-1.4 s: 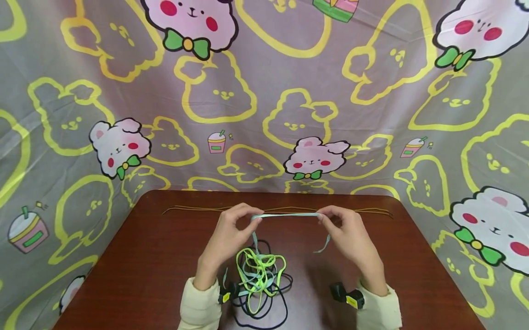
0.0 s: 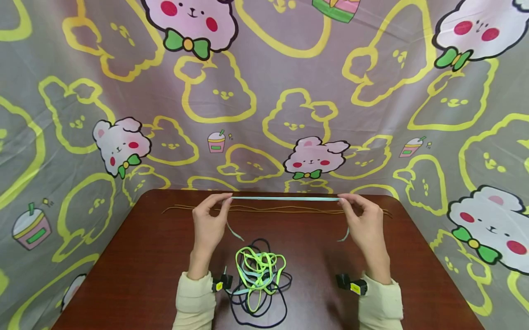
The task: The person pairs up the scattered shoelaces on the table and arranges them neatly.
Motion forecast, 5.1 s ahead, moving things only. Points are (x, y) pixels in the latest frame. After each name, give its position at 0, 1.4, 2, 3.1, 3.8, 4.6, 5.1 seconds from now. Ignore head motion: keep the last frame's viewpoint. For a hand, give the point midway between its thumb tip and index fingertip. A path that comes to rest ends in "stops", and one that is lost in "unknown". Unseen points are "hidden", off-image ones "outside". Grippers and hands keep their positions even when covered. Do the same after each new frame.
light blue shoelace: (283, 199) (282, 198) (280, 199) (280, 211) (282, 213) (280, 219) (279, 223)
left hand: (231, 198) (206, 197) (191, 197) (178, 201) (185, 203) (188, 216) (191, 217)
right hand: (340, 199) (367, 196) (373, 201) (389, 207) (383, 212) (374, 221) (370, 224)

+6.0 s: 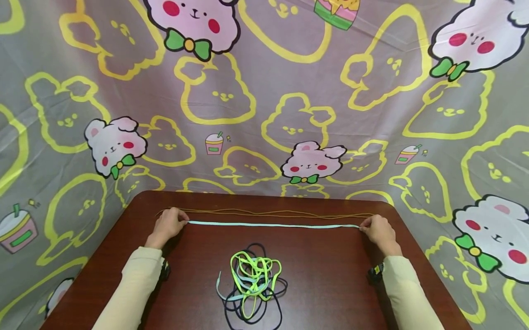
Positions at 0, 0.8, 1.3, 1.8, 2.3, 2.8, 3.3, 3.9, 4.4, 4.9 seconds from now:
light blue shoelace: (251, 283) (251, 283) (251, 283) (251, 283) (251, 283) (251, 283) (251, 283) (263, 277) (270, 261) (272, 256)
neon green shoelaces: (255, 277) (255, 277) (255, 277) (255, 277) (252, 284) (262, 281) (264, 285) (266, 290) stops
left hand: (186, 222) (192, 221) (237, 228) (254, 246) (254, 243) (264, 243) (268, 249) (263, 259) (266, 260) (271, 252)
right hand: (362, 230) (356, 229) (298, 238) (264, 264) (263, 273) (271, 262) (273, 271) (274, 269) (275, 263) (275, 259)

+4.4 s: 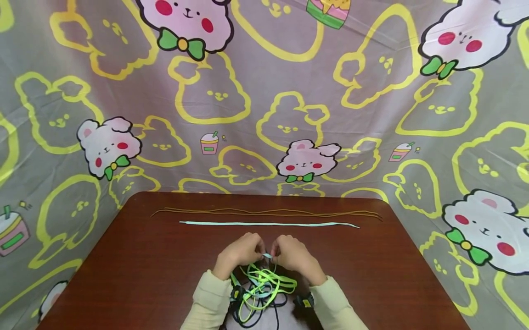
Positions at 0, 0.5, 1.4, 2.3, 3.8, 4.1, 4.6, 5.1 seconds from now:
light blue shoelace: (266, 258) (268, 252) (269, 236) (271, 229) (275, 214) stops
left hand: (263, 259) (268, 250) (262, 230) (244, 218) (222, 209) (222, 208) (214, 207) (207, 209)
right hand: (272, 261) (272, 257) (274, 244) (293, 238) (334, 213) (338, 212) (342, 212) (343, 213)

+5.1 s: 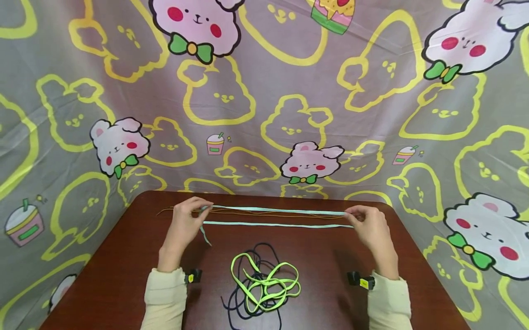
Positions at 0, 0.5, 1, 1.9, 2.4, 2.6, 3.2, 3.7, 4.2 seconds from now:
light blue shoelace: (276, 211) (273, 216) (272, 225) (270, 234) (270, 236) (270, 234) (271, 231) stops
left hand: (211, 207) (201, 212) (189, 220) (179, 228) (179, 232) (179, 231) (182, 228) (185, 224) (186, 219)
right hand: (345, 215) (350, 220) (353, 228) (362, 242) (364, 242) (362, 241) (359, 237) (359, 234) (357, 230)

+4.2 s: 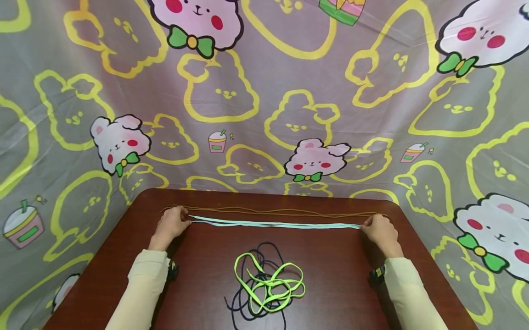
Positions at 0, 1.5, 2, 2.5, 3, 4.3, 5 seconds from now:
dark navy shoelace: (264, 269) (267, 255) (268, 251) (270, 251) (276, 236) (276, 227) (268, 230)
left hand: (189, 218) (261, 245) (259, 242) (262, 239) (263, 230) (227, 205) (196, 196)
right hand: (363, 229) (282, 265) (281, 260) (276, 250) (286, 244) (304, 248) (302, 256)

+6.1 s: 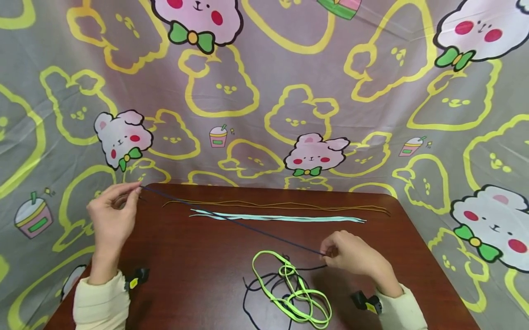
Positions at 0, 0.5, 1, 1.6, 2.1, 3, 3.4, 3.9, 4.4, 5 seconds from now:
dark navy shoelace: (252, 228) (245, 224) (241, 223) (230, 224) (239, 214) (253, 215) (259, 218) (266, 229) (269, 229) (273, 228)
left hand: (139, 186) (122, 185) (109, 185) (93, 187) (100, 188) (113, 196) (120, 202) (132, 217) (137, 221) (143, 222)
right hand: (323, 261) (340, 259) (351, 262) (358, 260) (368, 231) (395, 225) (397, 231) (402, 237) (403, 237) (408, 234)

